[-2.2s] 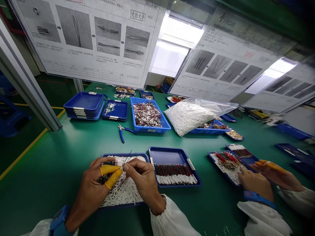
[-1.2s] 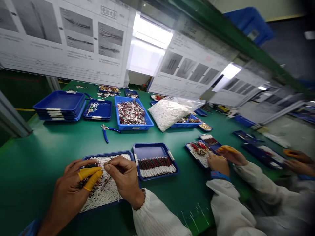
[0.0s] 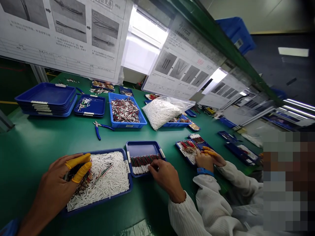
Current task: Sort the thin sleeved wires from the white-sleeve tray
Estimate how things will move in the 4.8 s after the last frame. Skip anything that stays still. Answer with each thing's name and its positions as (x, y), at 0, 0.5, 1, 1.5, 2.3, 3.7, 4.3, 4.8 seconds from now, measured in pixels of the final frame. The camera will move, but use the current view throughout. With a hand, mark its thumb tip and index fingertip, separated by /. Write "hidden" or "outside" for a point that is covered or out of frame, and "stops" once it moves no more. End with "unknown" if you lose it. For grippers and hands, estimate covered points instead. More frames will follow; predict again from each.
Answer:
bundle of thin red and black wires: (83, 179) (82, 178) (79, 177) (77, 176) (79, 180) (74, 180) (75, 182) (78, 184)
thin wire with white sleeves: hidden hidden hidden hidden (100, 159) (101, 160) (103, 163) (103, 169)
left hand: (87, 168)/(88, 156) (87, 168)/(88, 156) (87, 166)/(87, 156) (92, 169)/(93, 158) (91, 168)/(93, 165) (93, 172)/(93, 174) (95, 173)/(97, 172) (97, 176)/(100, 177)
right hand: (151, 165)/(150, 169) (151, 167)/(150, 171) (117, 170)/(111, 168) (114, 160)/(109, 163) (112, 155)/(112, 145) (110, 154)/(111, 163) (109, 153)/(109, 162) (103, 158)/(106, 162)

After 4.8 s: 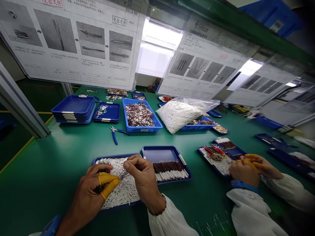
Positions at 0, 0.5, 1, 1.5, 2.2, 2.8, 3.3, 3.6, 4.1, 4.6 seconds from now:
thin wire with white sleeves: (123, 174) (109, 160) (111, 161) (113, 160) (114, 166) (113, 166) (123, 159) stops
left hand: (117, 181)/(119, 182) (107, 170)/(107, 166) (107, 170)/(109, 166) (109, 171)/(111, 167) (110, 173)/(112, 168) (109, 171)/(109, 166) (111, 171)/(111, 167) (112, 172)/(112, 169) stops
right hand: (123, 164)/(125, 168) (122, 164)/(119, 164) (125, 164)/(123, 167) (121, 168)/(118, 171) (116, 173)/(111, 172) (111, 174)/(107, 168) (132, 154)/(128, 154) (134, 153)/(132, 151) (130, 155)/(128, 153) (134, 154)/(132, 151)

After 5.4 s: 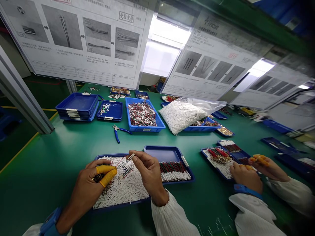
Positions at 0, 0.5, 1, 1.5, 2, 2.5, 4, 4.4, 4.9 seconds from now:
thin wire with white sleeves: (126, 160) (126, 161) (126, 160) (126, 160) (127, 158) (128, 159) (122, 165) (118, 170) (117, 164)
right hand: (133, 156)/(129, 152) (132, 157)/(127, 153) (132, 159)/(126, 154) (133, 159)/(127, 150) (137, 153)/(135, 153) (135, 155)/(133, 155) (122, 163)/(120, 165) (115, 171)/(118, 168) (115, 167)/(118, 171)

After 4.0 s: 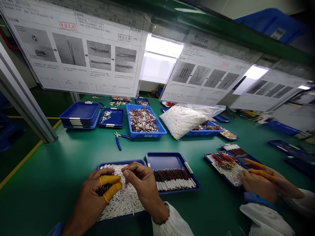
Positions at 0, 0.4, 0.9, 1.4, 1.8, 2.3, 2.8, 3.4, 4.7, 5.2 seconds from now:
thin wire with white sleeves: (124, 174) (121, 178) (119, 172) (123, 172) (119, 176) (129, 177) (165, 180) hidden hidden hidden
left hand: (120, 183)/(120, 176) (119, 186)/(121, 182) (117, 182)/(119, 179) (119, 182)/(118, 175) (115, 181)/(118, 181) (120, 191)/(119, 179) (115, 184)/(113, 170) (113, 176)/(112, 168) (110, 175)/(111, 170) (114, 180)/(115, 174)
right hand: (124, 171)/(123, 174) (117, 179)/(121, 177) (117, 176)/(120, 180) (121, 172)/(121, 178) (119, 175)/(118, 168) (127, 177)/(126, 178) (163, 176)/(161, 181) (144, 179)/(141, 177) (131, 177)/(128, 169) (130, 167)/(129, 164)

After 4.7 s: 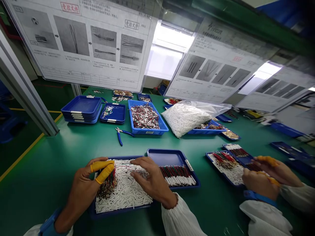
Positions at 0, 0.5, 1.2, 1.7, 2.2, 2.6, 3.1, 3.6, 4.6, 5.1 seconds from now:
thin wire with white sleeves: hidden hidden (123, 167) (124, 166) (124, 167) (126, 169) (125, 168) (123, 166) (118, 159) (119, 160)
left hand: (112, 170)/(112, 165) (115, 174)/(116, 168) (118, 175)/(117, 177) (118, 176)/(117, 176) (120, 178)/(118, 179) (120, 179)/(120, 179) (121, 179)/(119, 176) (117, 176)/(118, 175) (112, 171)/(113, 169) (112, 170)/(113, 167)
right hand: (132, 172)/(129, 164) (132, 162)/(131, 159) (128, 166)/(127, 163) (131, 162)/(130, 164) (131, 161)/(130, 164) (134, 159)/(134, 164) (129, 162)/(131, 172) (129, 161)/(127, 159) (125, 167)/(124, 171) (121, 172)/(118, 173)

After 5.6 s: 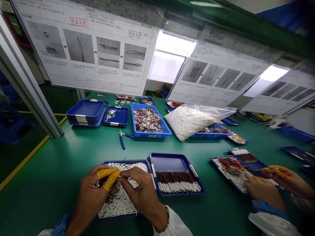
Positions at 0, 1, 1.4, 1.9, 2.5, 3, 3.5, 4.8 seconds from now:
thin wire with white sleeves: (122, 166) (122, 162) (132, 164) (129, 164) (130, 166) stops
left hand: (114, 176)/(116, 172) (118, 174)/(115, 171) (120, 178)/(119, 175) (120, 178)/(119, 175) (121, 179)/(120, 177) (121, 181)/(120, 176) (121, 181)/(121, 177) (122, 180)/(122, 178)
right hand: (119, 178)/(114, 176) (133, 165)/(132, 161) (141, 159)/(142, 159) (137, 162)/(137, 160) (142, 159)/(140, 156) stops

